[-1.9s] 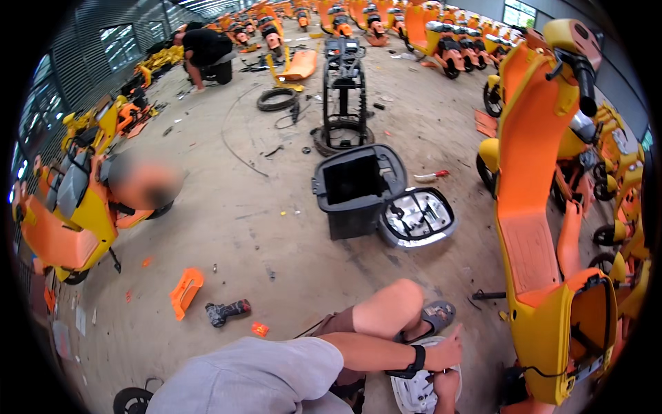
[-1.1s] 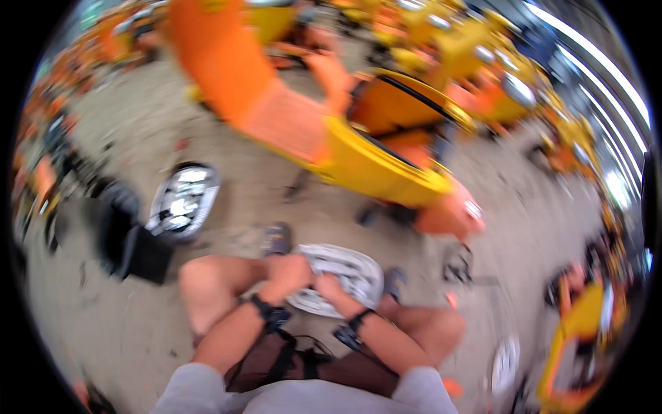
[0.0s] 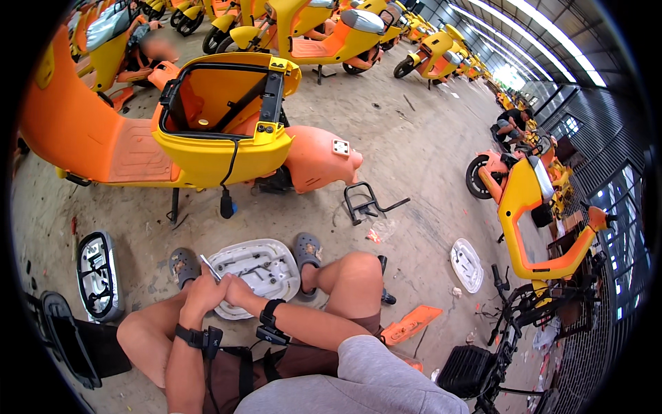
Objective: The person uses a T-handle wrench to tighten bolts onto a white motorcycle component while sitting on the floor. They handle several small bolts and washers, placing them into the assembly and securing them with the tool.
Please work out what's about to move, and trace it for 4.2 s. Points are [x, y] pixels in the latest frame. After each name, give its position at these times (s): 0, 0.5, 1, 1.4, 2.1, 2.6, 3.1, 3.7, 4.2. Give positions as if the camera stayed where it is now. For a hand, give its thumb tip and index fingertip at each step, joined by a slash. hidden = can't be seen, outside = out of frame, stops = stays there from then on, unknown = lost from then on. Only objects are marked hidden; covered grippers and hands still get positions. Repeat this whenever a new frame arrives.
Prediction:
silver T-handle wrench: [214, 271] [216, 273] [217, 273] [219, 271] [224, 276] [226, 272] [225, 270] [223, 289] [220, 291]
left hand: [228, 276]/[200, 264] [229, 277]/[203, 264] [228, 277]/[204, 263] [230, 278]/[208, 264] [232, 285]/[218, 265] [235, 309]/[220, 287] [229, 304]/[220, 266] [230, 309]/[226, 289] [227, 310]/[224, 292]
right hand: [216, 285]/[223, 291] [218, 286]/[222, 288] [217, 284]/[220, 285] [217, 286]/[220, 286] [217, 294]/[219, 288] [219, 280]/[220, 289] [222, 265]/[238, 247] [224, 274]/[219, 268] [223, 274]/[224, 271]

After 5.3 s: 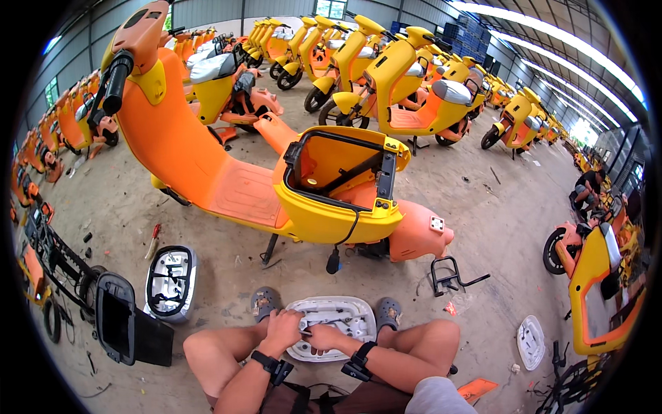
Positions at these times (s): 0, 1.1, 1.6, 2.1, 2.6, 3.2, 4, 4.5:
left hand: [298, 331]/[302, 318] [301, 321]/[288, 325] [315, 325]/[306, 322] [311, 330]/[300, 327] [309, 330]/[301, 331] [308, 326]/[305, 327] [317, 360]/[307, 331] [299, 351]/[302, 341]
right hand: [303, 337]/[305, 343] [296, 335]/[298, 338] [291, 338]/[293, 339] [293, 335]/[296, 339] [293, 338]/[295, 337] [317, 331]/[303, 307] [313, 329]/[319, 321] [310, 331]/[313, 331]

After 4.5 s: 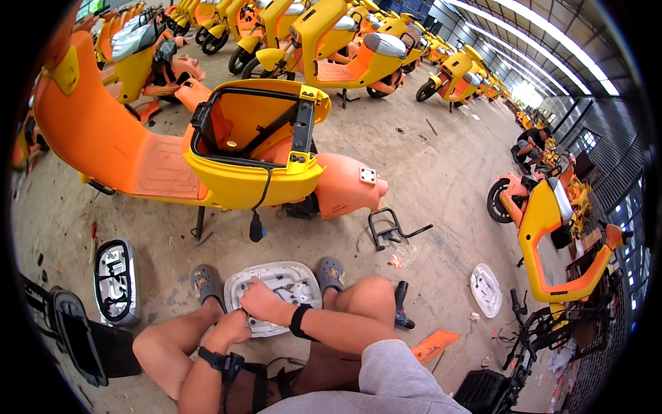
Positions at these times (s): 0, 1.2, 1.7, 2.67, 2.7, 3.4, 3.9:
silver T-handle wrench: [246, 315] [239, 310] [240, 311] [250, 310] [253, 309] [240, 304] [238, 301]
left hand: [247, 330]/[247, 318] [233, 316]/[239, 311] [233, 316]/[240, 311] [245, 317]/[241, 314] [248, 317]/[243, 315] [239, 310]/[238, 306] [233, 307]/[233, 302]
right hand: [252, 306]/[256, 305] [249, 317]/[252, 311] [251, 316]/[252, 312] [253, 319]/[256, 312] [255, 319]/[257, 312] [250, 313]/[252, 308] [246, 309]/[244, 303]

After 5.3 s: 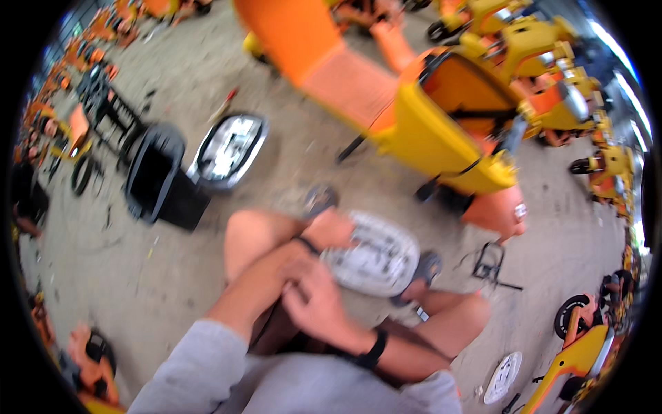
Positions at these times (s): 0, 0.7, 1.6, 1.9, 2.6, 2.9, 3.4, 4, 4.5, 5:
silver T-handle wrench: [357, 238] [366, 240] [366, 239] [376, 236] [376, 234] [376, 233] [372, 226] [376, 229] [360, 234] [340, 227]
left hand: [354, 245]/[341, 233] [360, 243]/[349, 230] [358, 244]/[346, 233] [365, 242]/[353, 231] [365, 240]/[354, 229] [363, 239]/[352, 230] [362, 237]/[347, 226] [370, 235]/[356, 223] [360, 240]/[360, 229] [326, 240]/[333, 226]
right hand: [289, 286]/[285, 272] [296, 294]/[293, 284] [297, 288]/[294, 277] [301, 295]/[299, 293] [293, 310]/[297, 317] [299, 314]/[303, 320] [332, 252]/[312, 254] [322, 267]/[309, 270] [360, 249]/[386, 227] [350, 241]/[351, 245]

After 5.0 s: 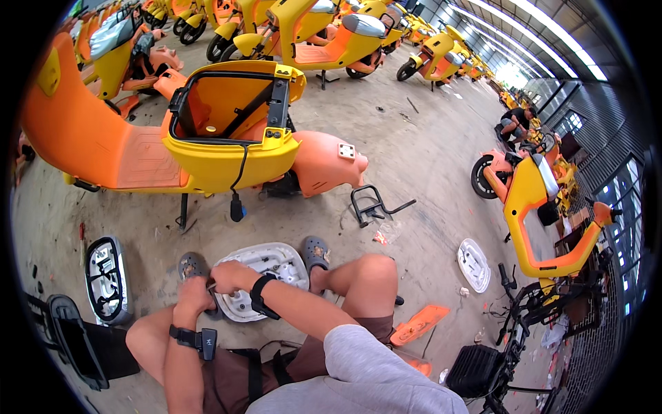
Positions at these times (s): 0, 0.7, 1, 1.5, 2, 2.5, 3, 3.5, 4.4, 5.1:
silver T-handle wrench: [211, 285] [225, 278] [218, 277] [223, 278] [220, 285] [222, 297] [232, 299] [237, 298] [221, 290] [211, 287]
left hand: [211, 303]/[208, 287] [221, 277]/[209, 264] [219, 279]/[202, 265] [229, 276]/[222, 284] [222, 279]/[214, 281] [242, 312]/[224, 302] [254, 313]/[225, 298] [241, 307]/[237, 295] [207, 291]/[198, 275] [216, 294]/[203, 285]
right hand: [225, 290]/[230, 292] [226, 287]/[230, 298] [223, 286]/[231, 294] [228, 301]/[231, 282] [246, 300]/[214, 272] [247, 310]/[208, 283] [240, 295]/[221, 292] [246, 292]/[240, 279] [234, 300]/[228, 289] [230, 293]/[224, 288]

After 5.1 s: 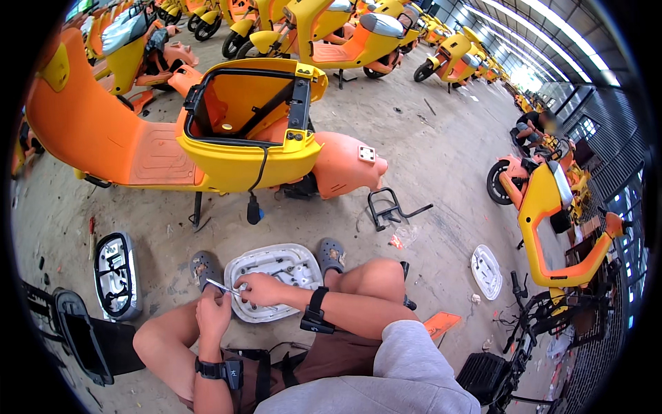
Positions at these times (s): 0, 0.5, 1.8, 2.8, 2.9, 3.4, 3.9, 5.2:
silver T-handle wrench: [224, 288] [237, 295] [237, 297] [240, 292] [243, 292] [242, 293] [256, 274] [219, 276]
left hand: [229, 295]/[217, 285] [261, 309]/[237, 298] [235, 308]/[234, 299] [239, 298]/[233, 286] [241, 298]/[239, 288] [237, 291]/[238, 285] [194, 290]/[192, 281] [196, 254]/[199, 243]
right hand: [244, 295]/[238, 289] [244, 297]/[242, 294] [249, 292]/[239, 285] [250, 296]/[256, 294] [250, 299]/[257, 295] [244, 314]/[250, 309] [261, 279]/[264, 276] [253, 324]/[237, 280]

